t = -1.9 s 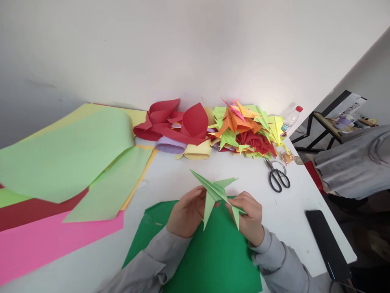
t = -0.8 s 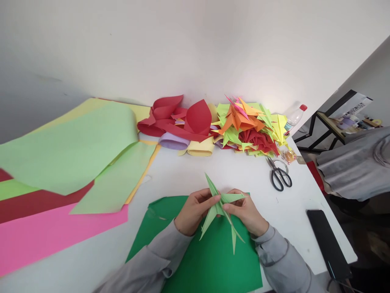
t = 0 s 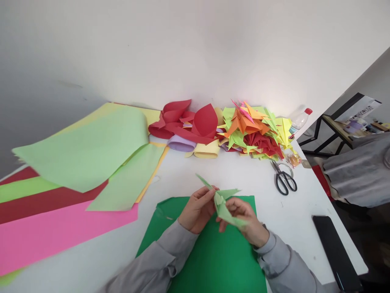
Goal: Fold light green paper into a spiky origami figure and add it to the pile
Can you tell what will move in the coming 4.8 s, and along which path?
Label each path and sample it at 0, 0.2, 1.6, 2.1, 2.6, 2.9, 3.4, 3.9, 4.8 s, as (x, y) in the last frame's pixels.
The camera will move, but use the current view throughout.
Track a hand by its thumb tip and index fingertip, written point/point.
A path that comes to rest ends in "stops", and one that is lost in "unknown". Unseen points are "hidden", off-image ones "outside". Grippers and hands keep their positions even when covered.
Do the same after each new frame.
light green origami airplane figure: (221, 203) (231, 204) (238, 206) (242, 201) (245, 198) (246, 198) (248, 194) stops
left hand: (217, 191)/(219, 193) (223, 200)/(225, 200) (226, 202)/(215, 212) (224, 201)/(211, 211) (217, 196)/(213, 208) (214, 190)/(212, 202) (218, 197)/(216, 192) (219, 196)/(217, 194) (217, 196)/(216, 196)
right hand: (225, 220)/(222, 214) (221, 219)/(224, 212) (234, 206)/(240, 215) (238, 202)/(245, 211) (244, 197)/(249, 206) (243, 197)/(249, 206) (248, 193)/(252, 200) stops

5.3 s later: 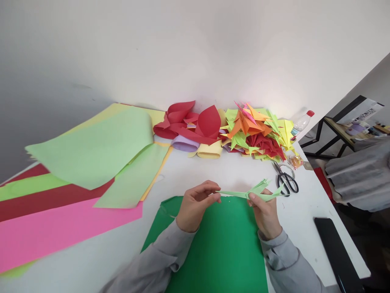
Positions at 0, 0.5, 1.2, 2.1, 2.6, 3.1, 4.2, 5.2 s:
light green origami airplane figure: (251, 194) (251, 194) (248, 194) (235, 200) (236, 204) (238, 206) (229, 194) (233, 194)
left hand: (221, 194)/(220, 191) (221, 195)/(219, 195) (219, 193)/(216, 198) (233, 203)/(233, 209) (233, 205)/(234, 210) (237, 207)/(235, 213) (227, 200)/(225, 192) (230, 198)/(228, 193)
right hand: (250, 194)/(254, 202) (248, 196)/(254, 205) (246, 195)/(251, 204) (235, 203)/(235, 206) (237, 200)/(238, 206) (241, 198)/(243, 208) (235, 201)/(234, 192) (240, 198)/(240, 199)

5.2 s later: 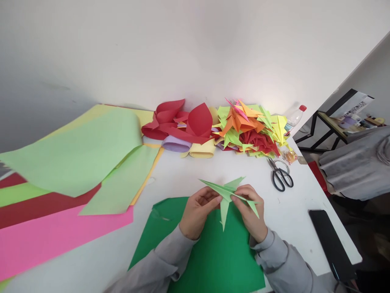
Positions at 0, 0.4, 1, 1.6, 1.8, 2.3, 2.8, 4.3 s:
light green origami airplane figure: (227, 192) (229, 192) (243, 182) (239, 183) (238, 184) (235, 188) (237, 186) (223, 239)
left hand: (223, 196)/(222, 191) (225, 199)/(224, 196) (226, 206)/(232, 206) (227, 208)/(230, 213) (227, 208)/(227, 216) (229, 216)/(222, 220) (228, 214)/(223, 215) (221, 202)/(224, 205)
right hand: (234, 196)/(234, 197) (233, 198)/(232, 198) (247, 186)/(247, 193) (244, 187)/(244, 193) (243, 188)/(243, 193) (239, 191)/(239, 194) (241, 190)/(240, 192) (228, 242)/(229, 235)

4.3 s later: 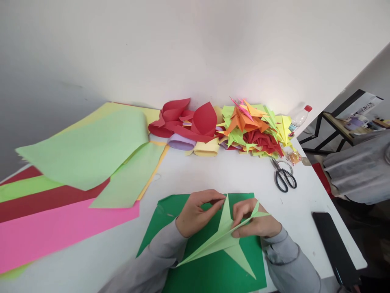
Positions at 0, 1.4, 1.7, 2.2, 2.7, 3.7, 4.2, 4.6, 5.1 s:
light green origami airplane figure: (226, 237) (225, 236) (229, 201) (229, 198) (225, 201) (218, 194) (218, 193) (218, 193) (214, 187)
left hand: (224, 201)/(227, 204) (226, 200)/(227, 201) (229, 206)/(230, 201) (224, 201)/(225, 185) (224, 201)/(219, 202) (215, 195)/(212, 197) (214, 194)/(211, 195) (215, 193)/(211, 195) (211, 189)/(205, 188)
right hand: (231, 241)/(232, 233) (229, 241)/(230, 232) (233, 209)/(235, 206) (233, 202)/(235, 202) (231, 212)/(230, 199) (242, 198)/(241, 195) (240, 197)/(240, 193) (241, 196)/(242, 196) (249, 189)/(247, 194)

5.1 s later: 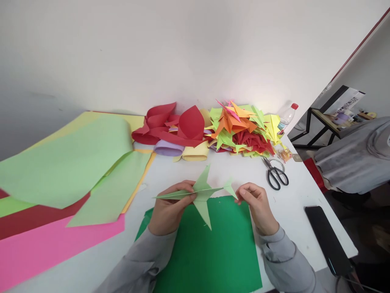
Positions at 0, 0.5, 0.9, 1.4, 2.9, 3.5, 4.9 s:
light green origami airplane figure: (202, 192) (200, 190) (199, 190) (199, 190) (207, 199) (207, 199) (222, 200)
left hand: (198, 195)/(193, 194) (197, 193)/(191, 192) (196, 193)/(190, 191) (195, 192)/(190, 191) (205, 200)/(201, 201) (204, 200)/(200, 199) (212, 202)/(211, 203)
right hand: (239, 191)/(237, 195) (235, 196)/(231, 200) (235, 196)/(234, 202) (238, 194)/(237, 203) (236, 190)/(240, 199) (246, 181)/(241, 190) (226, 200)/(225, 201)

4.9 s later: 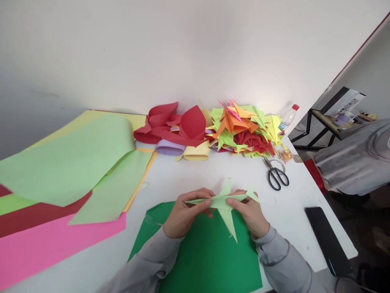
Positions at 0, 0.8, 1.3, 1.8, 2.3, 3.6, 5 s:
light green origami airplane figure: (223, 200) (232, 194) (232, 193) (233, 193) (233, 193) (233, 193) (229, 193)
left hand: (213, 201)/(212, 202) (208, 199)/(206, 195) (207, 196)/(206, 193) (207, 195)/(205, 192) (207, 195)/(205, 191) (205, 193)/(205, 192) (203, 191)/(202, 190)
right hand: (227, 200)/(226, 201) (235, 192)/(238, 197) (236, 191)/(238, 193) (237, 191)/(239, 192) (236, 191)/(238, 192) (237, 191)/(239, 191) (233, 195)/(234, 193)

